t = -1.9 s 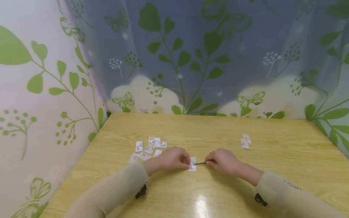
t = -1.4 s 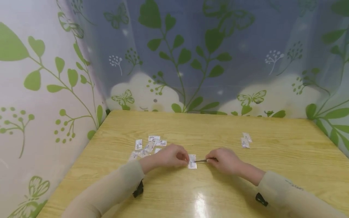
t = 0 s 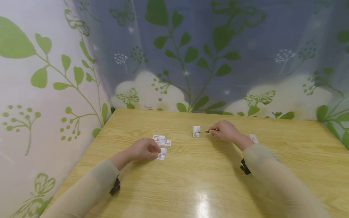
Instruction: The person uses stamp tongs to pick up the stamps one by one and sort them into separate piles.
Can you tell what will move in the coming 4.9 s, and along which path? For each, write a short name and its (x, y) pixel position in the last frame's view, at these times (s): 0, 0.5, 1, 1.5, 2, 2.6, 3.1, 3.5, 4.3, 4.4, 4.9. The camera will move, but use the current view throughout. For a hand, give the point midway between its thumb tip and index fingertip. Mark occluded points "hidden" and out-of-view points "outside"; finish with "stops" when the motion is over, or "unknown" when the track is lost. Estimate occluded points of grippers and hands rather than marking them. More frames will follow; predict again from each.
black stamp tongs: (206, 132) (200, 132) (201, 132) (199, 136) (181, 148) (174, 148) (172, 148) (171, 149) (172, 149) (173, 149) (197, 151)
white printed stamp: (162, 154) (162, 154) (162, 154) (162, 154) (162, 154) (162, 154) (162, 154) (162, 154) (163, 155) (164, 155) (187, 156)
left hand: (160, 152) (160, 152) (160, 152) (160, 152) (160, 152) (160, 152) (160, 152) (160, 152) (160, 151) (160, 149) (177, 151)
right hand: (208, 130) (202, 131) (203, 133) (202, 134) (184, 146) (178, 146) (176, 147) (174, 147) (175, 148) (176, 148) (200, 149)

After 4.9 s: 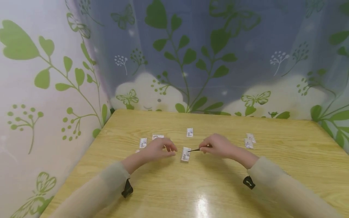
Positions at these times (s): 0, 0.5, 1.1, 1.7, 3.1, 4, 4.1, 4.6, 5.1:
black stamp tongs: (196, 150) (203, 154) (204, 156) (205, 156) (202, 137) (184, 135) (182, 136) (176, 138) (175, 140)
white printed stamp: (186, 154) (194, 158) (194, 159) (195, 156) (193, 137) stops
left hand: (176, 150) (189, 158) (190, 159) (183, 150) (164, 141) stops
right hand: (198, 147) (205, 151) (205, 154) (208, 152) (204, 136) (187, 134) (185, 134) (179, 136) (178, 138)

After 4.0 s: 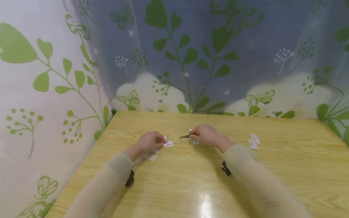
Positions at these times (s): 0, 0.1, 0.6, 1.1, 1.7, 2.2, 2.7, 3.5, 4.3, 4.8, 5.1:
black stamp tongs: (186, 136) (185, 137) (178, 139) (177, 142) (176, 141) (176, 142) (183, 140) (212, 155) (211, 160) (208, 166) (206, 160)
white printed stamp: (168, 144) (168, 144) (168, 144) (167, 144) (168, 144) (168, 144) (172, 142) (200, 156) (199, 161) (198, 164) (198, 164)
left hand: (165, 142) (166, 142) (164, 143) (164, 143) (164, 143) (164, 143) (164, 142) (188, 156) (191, 160) stops
right hand: (189, 135) (187, 135) (181, 137) (180, 139) (179, 140) (179, 140) (186, 138) (214, 152) (213, 157) (211, 163) (209, 158)

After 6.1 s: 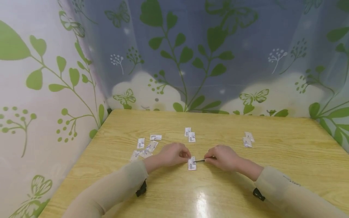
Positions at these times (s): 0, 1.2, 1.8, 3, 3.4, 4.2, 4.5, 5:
black stamp tongs: (201, 160) (196, 137) (193, 135) (183, 137) (173, 139) (164, 142) stops
white printed stamp: (192, 163) (186, 138) (186, 136) (185, 138) hidden hidden hidden hidden
left hand: (188, 157) (149, 144) stops
right hand: (203, 158) (198, 135) (195, 134) (187, 136) (177, 138) (167, 141) stops

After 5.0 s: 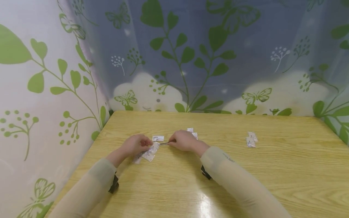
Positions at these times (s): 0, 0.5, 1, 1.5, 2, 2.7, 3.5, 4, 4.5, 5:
black stamp tongs: (165, 143) (164, 144) (164, 144) (164, 143) (163, 144) (163, 147) (162, 146) (166, 142) (195, 144) (213, 161)
beige printed stamp: (154, 147) (154, 147) (154, 147) (154, 147) (154, 147) (155, 147) (155, 147) (157, 144) (183, 145) (201, 162)
left hand: (152, 144) (152, 144) (153, 145) (153, 145) (153, 145) (153, 145) (153, 146) (153, 142) (171, 145) (195, 161)
right hand: (169, 142) (167, 143) (168, 143) (168, 142) (168, 143) (167, 145) (166, 144) (171, 140) (199, 143) (215, 158)

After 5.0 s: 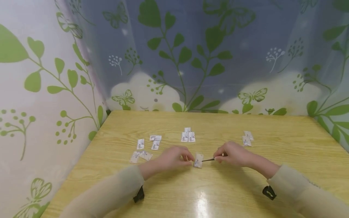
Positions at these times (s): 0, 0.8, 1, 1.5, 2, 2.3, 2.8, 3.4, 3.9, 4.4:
black stamp tongs: (210, 160) (208, 161) (208, 161) (207, 159) (214, 156) (231, 152) (257, 155) (268, 145) (264, 140) (264, 139)
beige printed stamp: (198, 160) (198, 163) (198, 163) (198, 162) (203, 160) (220, 154) (244, 157) (256, 146) (254, 143) (253, 143)
left hand: (192, 160) (194, 164) (194, 164) (194, 164) (180, 153) (152, 147) (145, 152) stops
right hand: (212, 157) (210, 158) (210, 157) (209, 156) (216, 153) (232, 151) (259, 153) (269, 143) (265, 138) (264, 137)

